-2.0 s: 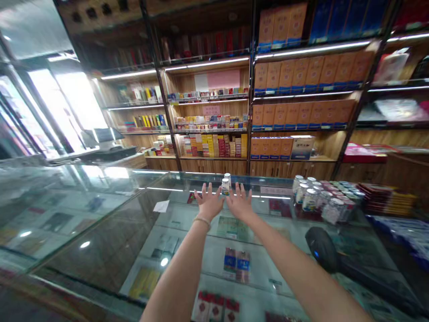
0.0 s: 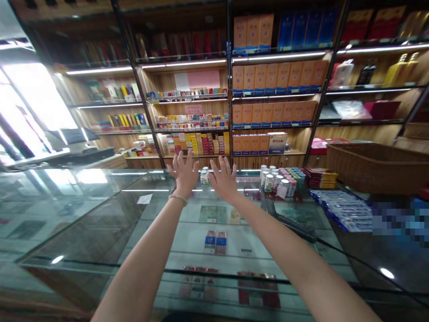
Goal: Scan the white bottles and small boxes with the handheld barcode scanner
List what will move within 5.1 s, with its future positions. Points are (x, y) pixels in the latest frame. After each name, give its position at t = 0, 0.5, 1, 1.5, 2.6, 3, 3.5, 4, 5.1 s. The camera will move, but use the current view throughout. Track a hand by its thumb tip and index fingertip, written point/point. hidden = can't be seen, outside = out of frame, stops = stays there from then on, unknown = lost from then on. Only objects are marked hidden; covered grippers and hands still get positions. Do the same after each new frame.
small white bottle: (269, 182) (269, 182) (269, 182) (269, 182) (269, 182) (269, 182) (269, 179) (264, 176) (262, 176)
left hand: (196, 162)/(190, 151) (230, 156)/(224, 143) (249, 161)/(244, 148) (258, 173)/(255, 163) (255, 185)/(254, 176) (253, 185)/(252, 176) (251, 184)/(250, 176) (254, 185)/(251, 176) (259, 184)/(254, 177)
right hand: (210, 174)/(212, 161) (244, 167)/(243, 153) (277, 168)/(273, 156) (289, 177)/(284, 166) (277, 178)/(275, 168) (271, 179)/(268, 171) (269, 176)/(270, 176) (263, 172)/(268, 173) (267, 164)/(272, 174)

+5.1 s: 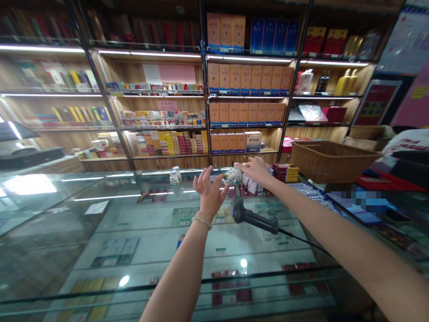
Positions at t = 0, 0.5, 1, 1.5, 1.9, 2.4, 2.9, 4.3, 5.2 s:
black handheld barcode scanner: (251, 217) (251, 217) (251, 217) (251, 217) (251, 217) (246, 213) (254, 202) (248, 209) (247, 212)
small white bottle: (231, 176) (236, 178) (238, 183) (239, 183) (226, 178) (222, 179) stops
left hand: (228, 184)/(223, 177) (230, 185)/(227, 176) (236, 190)/(232, 176) (236, 189)/(232, 179) (223, 185)/(219, 176) (221, 186)/(215, 178) stops
right hand: (236, 164)/(241, 174) (246, 180)/(242, 166) (249, 183)/(249, 176) (250, 184)/(249, 170) (237, 222)/(244, 187) (242, 224)/(246, 210) (250, 212)/(249, 202) (245, 219)/(245, 208) (243, 227)/(246, 206)

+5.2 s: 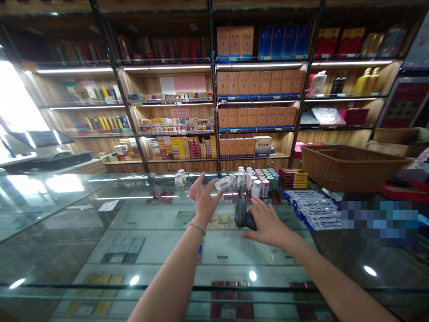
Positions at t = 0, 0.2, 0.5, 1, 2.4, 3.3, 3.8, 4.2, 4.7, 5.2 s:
black handheld barcode scanner: (247, 218) (253, 228) stops
small white bottle: (224, 183) (225, 183) (227, 186) (232, 187) (233, 186) (213, 187) (181, 199) (178, 204) (179, 204) (176, 199)
left hand: (221, 191)/(217, 181) (222, 190)/(218, 181) (225, 193)/(222, 183) (228, 194)/(226, 183) (234, 195)/(229, 192) (216, 195)/(211, 192) (185, 210)/(182, 207) (183, 213)/(180, 212) (175, 213)/(174, 206) (174, 206)/(173, 205)
right hand: (243, 234)/(247, 212) (239, 207)/(246, 182) (237, 178)/(240, 176) (241, 181)/(242, 184) (239, 182)/(240, 184) (220, 187)/(217, 185) (191, 193)/(188, 196) (188, 199)/(186, 200) (187, 212)/(187, 208) (184, 205)/(184, 206)

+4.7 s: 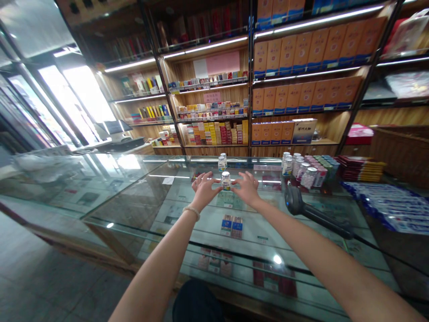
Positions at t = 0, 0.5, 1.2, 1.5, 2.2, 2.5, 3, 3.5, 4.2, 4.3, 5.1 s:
small white bottle: (226, 181) (223, 176) (218, 168) (218, 168) (219, 168) (219, 164) stops
left hand: (221, 188)/(219, 183) (219, 183)/(218, 182) (214, 174)/(215, 174) (215, 174)/(215, 173) (216, 176)/(217, 170) (217, 176)/(218, 168) (216, 176)/(216, 168) (215, 170)/(207, 156) (228, 139)/(216, 125) (233, 136)/(221, 120) (270, 133)/(259, 118)
right hand: (232, 189)/(232, 185) (228, 182)/(227, 183) (223, 173)/(223, 174) (224, 173)/(223, 173) (222, 176)/(223, 174) (223, 176)/(223, 173) (225, 175)/(224, 171) (223, 171)/(227, 158) (233, 147)/(237, 134) (239, 147)/(241, 132) (289, 146)/(290, 132)

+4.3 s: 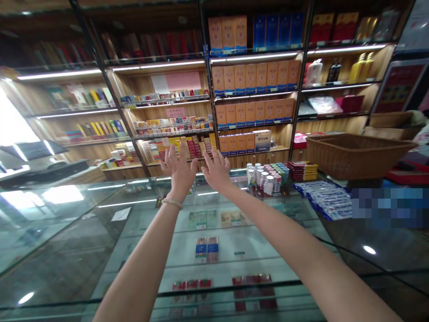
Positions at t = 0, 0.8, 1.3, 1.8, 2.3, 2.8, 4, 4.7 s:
left hand: (196, 159)/(181, 143) (231, 153)/(219, 140) (242, 149)/(233, 137) (243, 159)/(237, 149) (245, 170)/(240, 161) (245, 179)/(242, 171) (249, 181)/(243, 174) (252, 182)/(250, 178)
right hand: (204, 168)/(204, 153) (249, 162)/(248, 150) (263, 155)/(261, 145) (262, 161)/(261, 152) (262, 170)/(262, 162) (253, 172)/(249, 163) (254, 169)/(250, 167) (256, 168)/(252, 165)

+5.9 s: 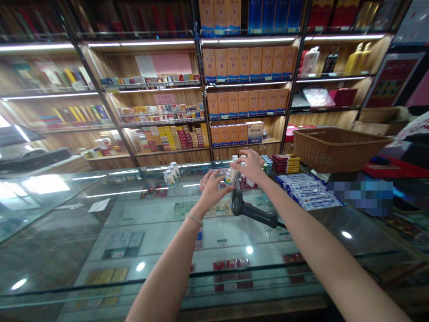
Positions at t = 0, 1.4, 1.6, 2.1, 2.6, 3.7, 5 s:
black handheld barcode scanner: (251, 210) (251, 210) (251, 210) (251, 210) (251, 210) (250, 188) (246, 194)
small white bottle: (231, 174) (235, 180) (233, 179) (233, 178) (229, 176) (221, 175) (218, 175)
left hand: (231, 187)/(227, 179) (231, 184)/(227, 175) (233, 190)/(226, 172) (231, 186)/(227, 177) (227, 183)/(223, 173) (219, 181)/(214, 173) (217, 182)/(212, 173)
right hand: (230, 162)/(234, 167) (247, 179)/(245, 172) (247, 179)/(245, 172) (247, 178)/(243, 170) (235, 217)/(245, 185) (249, 199)/(247, 192) (244, 209)/(242, 192)

